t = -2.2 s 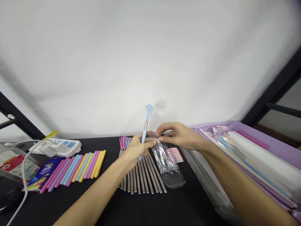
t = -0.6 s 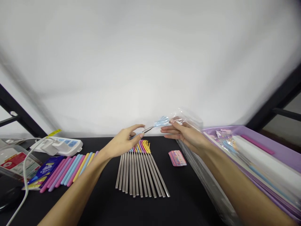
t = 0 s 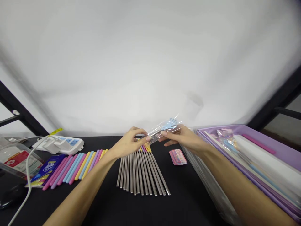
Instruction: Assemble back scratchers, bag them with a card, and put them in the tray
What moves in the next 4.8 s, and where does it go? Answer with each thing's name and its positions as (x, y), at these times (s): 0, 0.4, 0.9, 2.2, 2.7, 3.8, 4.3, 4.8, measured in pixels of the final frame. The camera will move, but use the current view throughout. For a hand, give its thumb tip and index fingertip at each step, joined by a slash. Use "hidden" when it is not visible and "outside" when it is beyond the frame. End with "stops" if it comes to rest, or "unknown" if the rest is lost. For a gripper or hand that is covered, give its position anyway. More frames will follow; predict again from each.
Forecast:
blue back scratcher: (153, 134) (161, 130) (176, 122) (160, 146) (158, 168) (164, 190) (162, 193) (160, 192)
clear plastic bag: (175, 124) (194, 115) (185, 118) (160, 148) (160, 177) (164, 192) (162, 193) (160, 192)
small pink card: hidden hidden hidden hidden hidden (177, 155) (160, 135) (161, 135)
left hand: (153, 138)/(151, 139) (155, 143)/(156, 143) (156, 144)/(152, 145) (150, 131)/(147, 119) (150, 137)/(146, 123) (159, 157)/(160, 135) (161, 158)/(157, 133) (161, 157)/(156, 126)
right hand: (161, 133)/(158, 134) (167, 125)/(164, 127) (166, 129)/(162, 131) (157, 153)/(154, 149) (163, 164)/(167, 168) (184, 165)/(177, 149) (164, 136)/(162, 133) (165, 136)/(158, 126)

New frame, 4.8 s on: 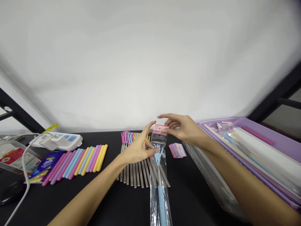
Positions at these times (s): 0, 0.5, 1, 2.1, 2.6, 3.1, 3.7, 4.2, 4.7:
blue back scratcher: (160, 185) (160, 185) (161, 180) (253, 159) (240, 148) stops
clear plastic bag: (160, 185) (160, 185) (161, 181) (253, 159) (240, 148) stops
small pink card: (160, 129) (160, 138) (157, 133) (223, 126) stops
metal scratcher rod with yellow claw: hidden hidden hidden (159, 162) (159, 162) (159, 162) (156, 152) (159, 110) (161, 110)
yellow handle grip: (102, 158) (102, 158) (102, 158) (102, 158) (102, 158) (102, 158) (107, 160) (128, 138) (128, 129)
left hand: (160, 150)/(155, 120) (161, 151)/(157, 121) (157, 145)/(152, 118) (223, 141)/(220, 126) (183, 127)/(183, 128) (116, 141)/(120, 141) (111, 150)/(116, 141) (139, 137)/(144, 137) (138, 132)/(140, 130)
right hand: (164, 130)/(157, 120) (161, 132)/(161, 131) (161, 131)/(164, 124) (241, 149)/(242, 147) (198, 125)/(199, 123) (156, 151)/(154, 145) (153, 148)/(150, 138) (159, 108)/(161, 107) (160, 108)/(166, 107)

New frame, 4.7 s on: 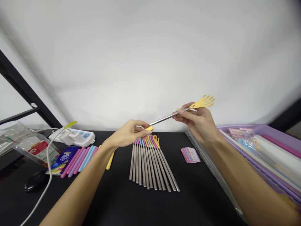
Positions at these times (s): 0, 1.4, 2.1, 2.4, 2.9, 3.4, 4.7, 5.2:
metal scratcher rod with yellow claw: (179, 112) (175, 124) (168, 132) (167, 131) (165, 131) (163, 125) (134, 127) (161, 132)
yellow handle grip: (144, 130) (152, 135) (147, 134) (146, 133) (129, 131) (100, 125) (69, 123) (108, 133)
left hand: (154, 133)/(154, 132) (163, 134)/(162, 142) (155, 135)/(154, 135) (153, 134)/(150, 140) (144, 134)/(142, 138) (152, 127)/(153, 122) (163, 128)/(161, 127) (156, 131)/(156, 128)
right hand: (178, 110)/(183, 110) (165, 129)/(168, 127) (174, 135)/(170, 133) (170, 130)/(172, 137) (177, 132)/(182, 138) (200, 128)/(206, 135) (184, 132)/(202, 137) (195, 134)/(207, 140)

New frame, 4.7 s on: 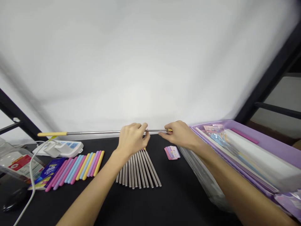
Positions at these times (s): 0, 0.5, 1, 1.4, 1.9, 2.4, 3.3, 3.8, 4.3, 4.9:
metal scratcher rod with yellow claw: (118, 132) (143, 134) (152, 131) (167, 133) (164, 141) (146, 134) (140, 128) (147, 134) (161, 133) (156, 135)
yellow handle grip: (52, 134) (92, 139) (117, 134) (146, 135) (145, 143) (100, 141) (64, 134) (102, 141) (140, 135) (139, 138)
left hand: (144, 131)/(144, 130) (140, 134)/(139, 132) (128, 134)/(127, 134) (139, 139)/(137, 139) (148, 147)/(148, 146) (132, 136)/(130, 136) (106, 128)/(103, 130) (141, 136)/(139, 132) (140, 137)/(139, 134) (147, 139)/(147, 135)
right hand: (163, 132)/(176, 135) (173, 133)/(181, 138) (176, 134)/(181, 139) (173, 134)/(176, 139) (165, 144)/(175, 147) (174, 133)/(184, 136) (195, 127)/(207, 129) (176, 132)/(183, 136) (171, 135)/(177, 139) (160, 139)/(157, 136)

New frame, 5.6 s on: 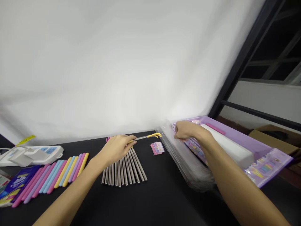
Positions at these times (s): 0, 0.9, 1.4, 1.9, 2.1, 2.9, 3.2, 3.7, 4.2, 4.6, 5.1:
metal scratcher rod with yellow claw: (145, 137) (144, 138) (146, 142) (147, 143) (141, 127) (161, 114) (159, 117) (151, 120) (127, 133) (128, 132) (132, 128)
yellow handle grip: (128, 142) (125, 143) (128, 145) (129, 147) (126, 154) (161, 136) (156, 138) hidden hidden hidden hidden
clear plastic bag: hidden (178, 146) (182, 153) (182, 151) (182, 156) (186, 154) (185, 151) (185, 146) (158, 124) (155, 114) (153, 115)
left hand: (135, 141)/(136, 141) (134, 143)/(136, 146) (137, 146)/(137, 148) (138, 146)/(136, 151) (141, 135)/(138, 142) (170, 124)/(165, 125) (166, 129)/(161, 127) (147, 127)/(144, 135) (120, 138)/(123, 138) (122, 135)/(124, 138) (127, 132)/(130, 135)
right hand: (180, 138)/(182, 140) (172, 130)/(170, 127) (177, 141)/(175, 141) (179, 139)/(174, 135) (178, 142)/(174, 140) (187, 135)/(184, 134) unknown

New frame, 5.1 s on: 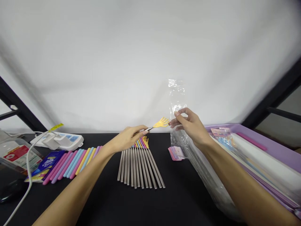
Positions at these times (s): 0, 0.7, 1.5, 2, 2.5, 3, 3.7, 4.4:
metal scratcher rod with yellow claw: (152, 127) (148, 137) (148, 134) (150, 129) (150, 130) (152, 129) (157, 128) (167, 120)
yellow handle grip: hidden (130, 136) hidden hidden hidden hidden (146, 142) (150, 132)
clear plastic bag: (179, 116) (189, 109) (189, 97) (190, 110) (186, 111) (185, 110) (170, 122) (181, 112)
left hand: (147, 131)/(150, 135) (143, 140)/(144, 143) (143, 136)/(145, 138) (144, 133)/(144, 131) (145, 134)/(149, 127) (147, 133)/(150, 125) (151, 134)/(153, 126) (151, 133)/(149, 130)
right hand: (174, 111)/(177, 116) (175, 113)/(177, 115) (170, 115)/(173, 119) (172, 113)/(176, 118) (173, 112)/(173, 116) (166, 120)/(167, 120) (155, 127)/(153, 131) (160, 123)/(158, 127)

